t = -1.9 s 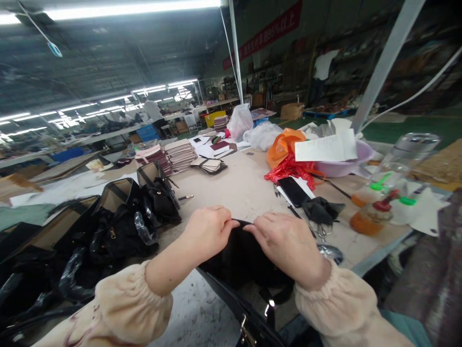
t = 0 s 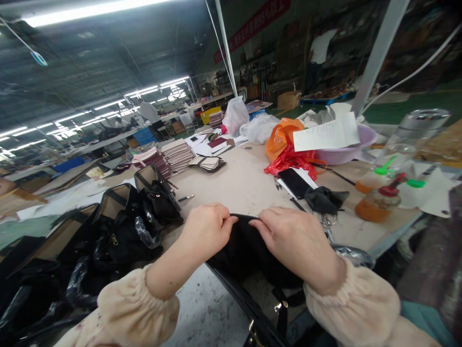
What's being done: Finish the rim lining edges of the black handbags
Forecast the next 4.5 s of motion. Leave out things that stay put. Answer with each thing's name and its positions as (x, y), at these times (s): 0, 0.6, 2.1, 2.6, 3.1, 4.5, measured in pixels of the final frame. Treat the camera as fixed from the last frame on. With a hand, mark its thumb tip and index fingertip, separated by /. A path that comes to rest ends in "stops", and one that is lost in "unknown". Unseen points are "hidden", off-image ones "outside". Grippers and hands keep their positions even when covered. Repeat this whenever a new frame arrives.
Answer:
black handbag with gold buckles: (253, 280) (255, 281) (255, 284) (272, 278) (267, 281) (272, 285)
left hand: (234, 217)/(225, 226) (233, 218)/(224, 229) (230, 224)/(221, 239) (247, 216)/(235, 230) (241, 216)/(233, 230) (239, 219)/(234, 230)
right hand: (258, 222)/(265, 229) (246, 220)/(251, 229) (258, 221)/(263, 228) (273, 217)/(278, 225) (267, 220)/(268, 224) (266, 214)/(254, 202)

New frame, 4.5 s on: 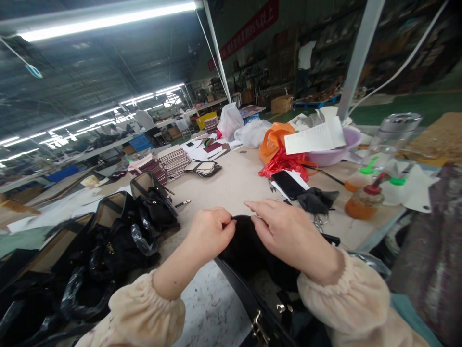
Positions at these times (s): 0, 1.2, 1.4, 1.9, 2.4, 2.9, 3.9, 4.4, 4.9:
black handbag with gold buckles: (263, 284) (256, 280) (250, 282) (264, 293) (266, 343) outside (254, 323) (260, 320) (262, 320)
left hand: (232, 222)/(228, 234) (232, 223)/(226, 237) (230, 226)/(225, 239) (232, 225)/(226, 237) (222, 240)/(211, 254) (230, 265)/(224, 272) (209, 253)/(212, 240) (222, 253)/(217, 248) (223, 254)/(226, 243)
right hand: (257, 216)/(245, 205) (246, 222)/(248, 225) (244, 225)/(250, 233) (260, 227)/(268, 235) (284, 274)/(301, 283) outside (247, 238)/(255, 249) (250, 238)/(257, 249) (251, 239)/(260, 250)

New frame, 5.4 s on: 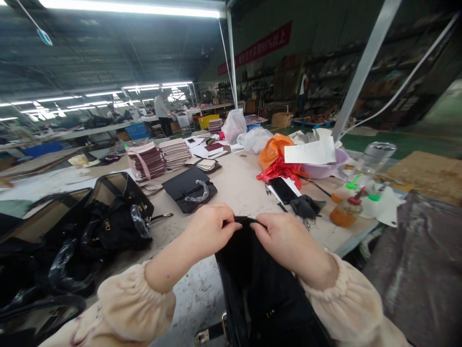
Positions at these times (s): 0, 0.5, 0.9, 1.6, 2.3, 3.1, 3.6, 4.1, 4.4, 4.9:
black handbag with gold buckles: (261, 289) (266, 291) (272, 293) (274, 291) (269, 286) (253, 287) (256, 290) (262, 289) (262, 286) (261, 284)
left hand: (240, 225)/(232, 230) (238, 220)/(233, 227) (243, 223)/(236, 230) (241, 216)/(236, 223) (235, 221)/(233, 224) (212, 227)/(220, 224) (218, 230)/(222, 233) (224, 230)/(228, 231) (226, 225)/(226, 232) (224, 224)/(223, 232)
right hand: (255, 223)/(261, 234) (254, 223)/(261, 234) (259, 222)/(263, 232) (253, 223)/(252, 221) (244, 215)/(254, 222) (247, 216)/(250, 220) (234, 231)/(228, 223) (230, 220)/(230, 221) (234, 216)/(234, 220) (233, 218)/(235, 220)

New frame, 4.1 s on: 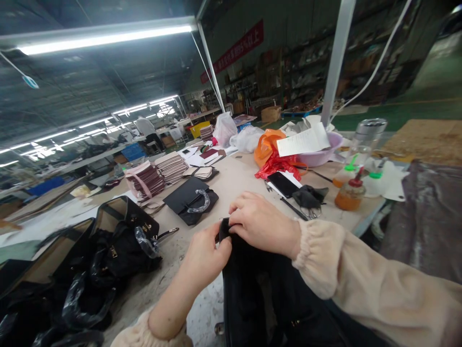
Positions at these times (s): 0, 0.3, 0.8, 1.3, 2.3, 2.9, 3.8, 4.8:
black handbag with gold buckles: (274, 294) (274, 291) (273, 288) (271, 284) (280, 281) (291, 279) stops
left hand: (226, 238)/(231, 238) (229, 233)/(230, 239) (227, 232)/(227, 240) (227, 230)/(226, 239) (233, 219)/(226, 231) (243, 215)/(245, 219) (242, 215)/(243, 222) (247, 217)/(250, 221)
right hand: (231, 227)/(232, 228) (234, 222)/(236, 226) (234, 225)/(236, 226) (233, 217)/(236, 219) (256, 224)/(242, 201) (261, 222)/(260, 216) (261, 213)/(261, 215) (259, 218)/(259, 220)

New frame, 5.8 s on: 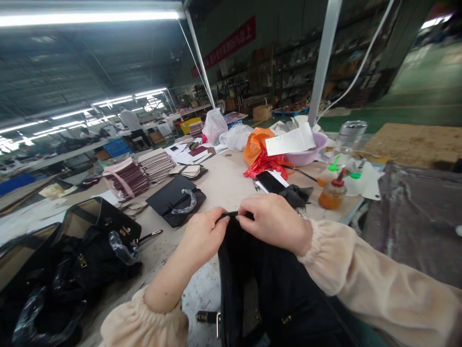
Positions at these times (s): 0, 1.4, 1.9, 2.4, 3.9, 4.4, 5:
black handbag with gold buckles: (269, 284) (268, 285) (265, 283) (251, 274) (254, 264) (257, 263) (259, 264)
right hand: (242, 215)/(244, 220) (238, 220)/(240, 218) (249, 224)/(241, 214) (241, 217)/(236, 221) (244, 212)/(241, 217) (245, 211)/(242, 216) (245, 218)/(241, 216)

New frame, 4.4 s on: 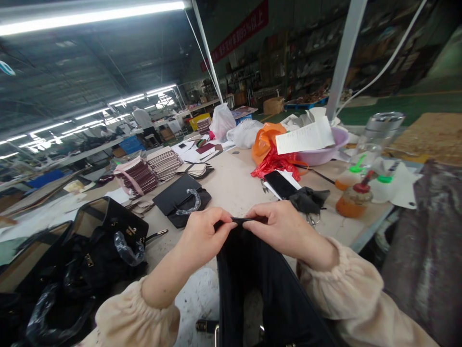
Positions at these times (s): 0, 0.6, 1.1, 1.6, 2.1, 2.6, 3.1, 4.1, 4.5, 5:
black handbag with gold buckles: (260, 287) (262, 288) (267, 289) (269, 287) (263, 282) (257, 282) (259, 282) (266, 280) (266, 279) (255, 279)
left hand: (234, 223)/(232, 226) (234, 224)/(232, 227) (234, 222)/(233, 226) (236, 221)/(235, 226) (236, 222)/(236, 225) (232, 223)/(233, 227) (232, 221)/(232, 225) (234, 219)/(232, 223) (234, 218)/(232, 222) (230, 227)/(232, 216)

